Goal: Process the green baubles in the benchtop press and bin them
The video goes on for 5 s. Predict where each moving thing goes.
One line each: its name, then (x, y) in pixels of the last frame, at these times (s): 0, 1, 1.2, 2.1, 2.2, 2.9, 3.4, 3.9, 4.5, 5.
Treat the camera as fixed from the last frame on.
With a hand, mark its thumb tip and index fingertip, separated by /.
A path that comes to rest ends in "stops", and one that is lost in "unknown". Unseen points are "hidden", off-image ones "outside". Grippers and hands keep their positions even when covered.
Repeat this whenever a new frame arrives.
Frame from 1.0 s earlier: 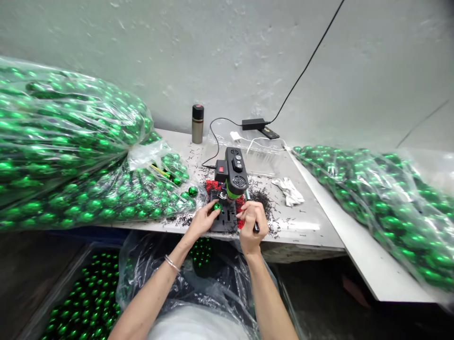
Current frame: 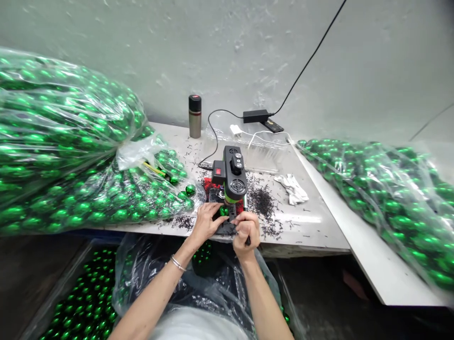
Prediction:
shiny green bauble: (223, 212) (220, 216) (216, 226) hidden hidden hidden hidden hidden hidden hidden
shiny green bauble: (190, 190) (190, 190) (190, 188) (215, 207) (217, 207) (223, 211) (223, 212) (224, 212) (219, 220) (189, 288)
black press lever handle: (248, 238) (266, 225) (259, 230) (257, 232) (258, 233) (264, 227) (248, 239) (246, 239) (264, 226) (256, 232)
left hand: (226, 215)/(225, 205) (222, 222)/(220, 209) (197, 198)/(199, 194) (219, 208)/(219, 202) (219, 209)/(219, 202) (224, 214)/(224, 204) (225, 214)/(224, 206) (224, 214)/(224, 206) (220, 222)/(220, 211) (185, 184)/(186, 182)
right hand: (244, 225)/(236, 230) (255, 206)/(244, 213) (252, 210)/(241, 216) (249, 213)/(241, 221) (249, 214)/(241, 222) (256, 205)/(245, 218) (244, 226)/(236, 232) (245, 226)/(236, 231) (255, 208)/(245, 219) (250, 214)/(240, 220)

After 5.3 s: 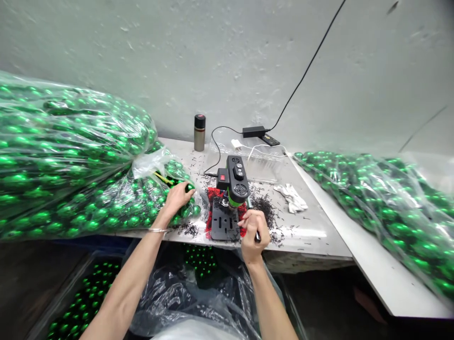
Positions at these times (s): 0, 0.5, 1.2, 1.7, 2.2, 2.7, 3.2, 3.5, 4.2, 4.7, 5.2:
shiny green bauble: (189, 189) (213, 215) (224, 217) (225, 218) (226, 216) (224, 214) (229, 217) (229, 216) (229, 216) (228, 219) (211, 274)
black press lever handle: (258, 235) (256, 235) (256, 236) (255, 237) (256, 237) (255, 237) (255, 238) (250, 240) (249, 241) (250, 241) (258, 234)
left hand: (194, 190)/(193, 187) (215, 216)/(214, 208) (224, 222)/(225, 212) (226, 222)/(225, 213) (228, 222)/(226, 210) (226, 221)/(224, 210) (228, 223)/(227, 213) (228, 222)/(228, 213) (228, 222)/(229, 213) (229, 221)/(228, 212) (204, 217)/(205, 208)
right hand: (251, 219)/(242, 225) (251, 219)/(241, 226) (250, 220)/(242, 229) (251, 220)/(242, 229) (251, 221)/(243, 231) (250, 221)/(243, 231) (249, 223)/(242, 232) (246, 228)/(239, 234) (247, 230)/(239, 235) (248, 227)/(240, 234) (252, 216)/(243, 226)

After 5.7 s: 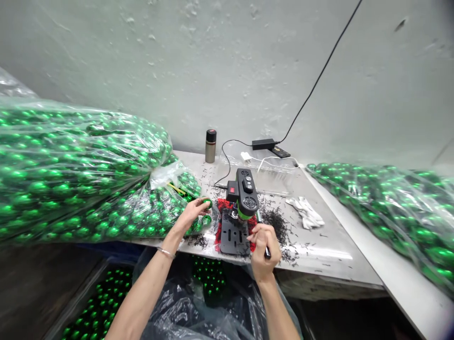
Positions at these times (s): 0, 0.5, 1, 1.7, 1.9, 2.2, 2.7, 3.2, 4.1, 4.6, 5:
shiny green bauble: (207, 203) (227, 223) (236, 229) (238, 229) (238, 230) (238, 231) (235, 233) (207, 307) hidden hidden hidden
shiny green bauble: (206, 220) (206, 220) (206, 220) (206, 220) (206, 220) (206, 220) (206, 220) (212, 221) (222, 223) (234, 229) (235, 234)
black press lever handle: (267, 251) (269, 251) (272, 245) (260, 257) (260, 257) (259, 258) (270, 250) (268, 249) (272, 247) stops
left hand: (211, 204)/(211, 201) (228, 220)/(223, 216) (236, 234)/(236, 224) (239, 236)/(238, 227) (239, 236)/(239, 227) (240, 236)/(238, 227) (239, 239)/(238, 229) (216, 218)/(214, 219) (223, 222)/(223, 220) (235, 233)/(234, 224) (237, 238)/(236, 228)
right hand: (261, 233)/(251, 242) (262, 231)/(253, 241) (264, 225)/(257, 238) (257, 244)/(249, 250) (258, 245)/(249, 250) (257, 245)/(249, 250) (263, 232)/(254, 239) (260, 231)/(252, 239) (264, 226)/(255, 236) (266, 222)/(259, 238) (265, 226)/(257, 238)

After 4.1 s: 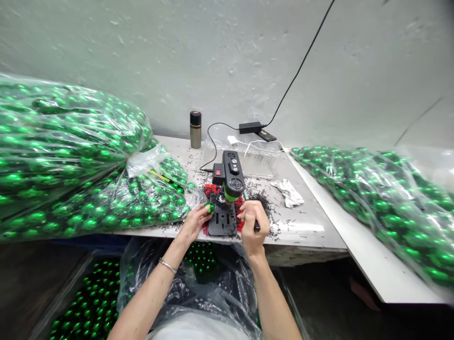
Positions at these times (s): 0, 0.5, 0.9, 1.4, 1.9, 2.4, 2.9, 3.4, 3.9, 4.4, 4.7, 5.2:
shiny green bauble: (210, 208) (222, 213) (223, 217) (224, 215) (224, 215) (224, 215) (215, 237) hidden hidden hidden hidden hidden
shiny green bauble: hidden hidden hidden hidden hidden hidden hidden hidden (212, 203) (221, 215) stops
black press lever handle: (257, 226) (259, 221) (257, 223) (251, 233) (246, 235) (247, 236) (255, 226) (253, 228) (256, 227) (257, 225) (255, 228) (246, 235)
left hand: (211, 206)/(210, 205) (223, 216)/(222, 207) (224, 220)/(223, 212) (225, 218)/(224, 210) (225, 218)/(225, 210) (226, 217)/(225, 209) (199, 206)/(201, 202) (200, 186)/(198, 185) (217, 205)/(215, 199) (223, 218)/(223, 208) stops
right hand: (249, 207)/(241, 217) (251, 203)/(244, 218) (250, 206)/(242, 219) (245, 217)/(237, 225) (243, 225)/(235, 230) (244, 221)/(237, 228) (247, 208)/(240, 220) (247, 211)/(238, 221) (248, 209)/(241, 219) (249, 208)/(242, 219) (248, 212)/(240, 221) (243, 224)/(236, 230)

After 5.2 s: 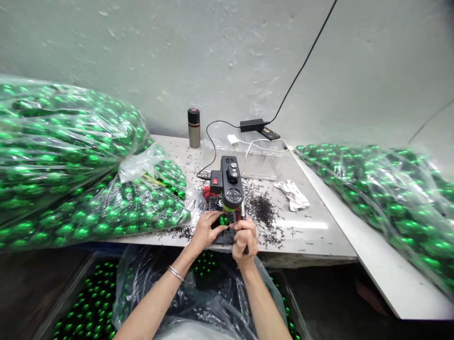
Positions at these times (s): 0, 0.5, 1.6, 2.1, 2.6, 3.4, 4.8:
shiny green bauble: hidden hidden (190, 200) (210, 222) (220, 223) (223, 222) hidden
black press lever handle: (246, 247) (244, 248) (254, 242) stops
left hand: (225, 223)/(225, 213) (226, 223)/(225, 213) (197, 200)/(197, 191) (216, 220)/(215, 210) (221, 223)/(222, 213) (224, 222)/(224, 214) unknown
right hand: (243, 235)/(235, 241) (241, 233)/(234, 240) (247, 222)/(237, 233) (248, 220)/(239, 232) (248, 221)/(239, 232) (246, 226)/(237, 235) (245, 223)/(238, 233)

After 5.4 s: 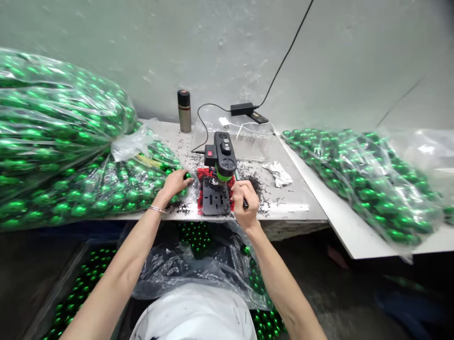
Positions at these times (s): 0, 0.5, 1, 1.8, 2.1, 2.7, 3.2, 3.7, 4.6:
shiny green bauble: (246, 250) hidden hidden (242, 250) (238, 245) (237, 242) (233, 248) (237, 244) hidden
black press lever handle: (245, 202) (247, 186) stops
left hand: (191, 180)/(189, 176) (188, 178)/(185, 173) (189, 178)/(187, 173) (190, 179)/(186, 172) (190, 179)/(186, 172) (190, 180)/(186, 172) (190, 180)/(187, 172) (190, 180)/(187, 173) (184, 179)/(179, 170)
right hand: (236, 189)/(231, 197) (238, 238)/(237, 240) unknown

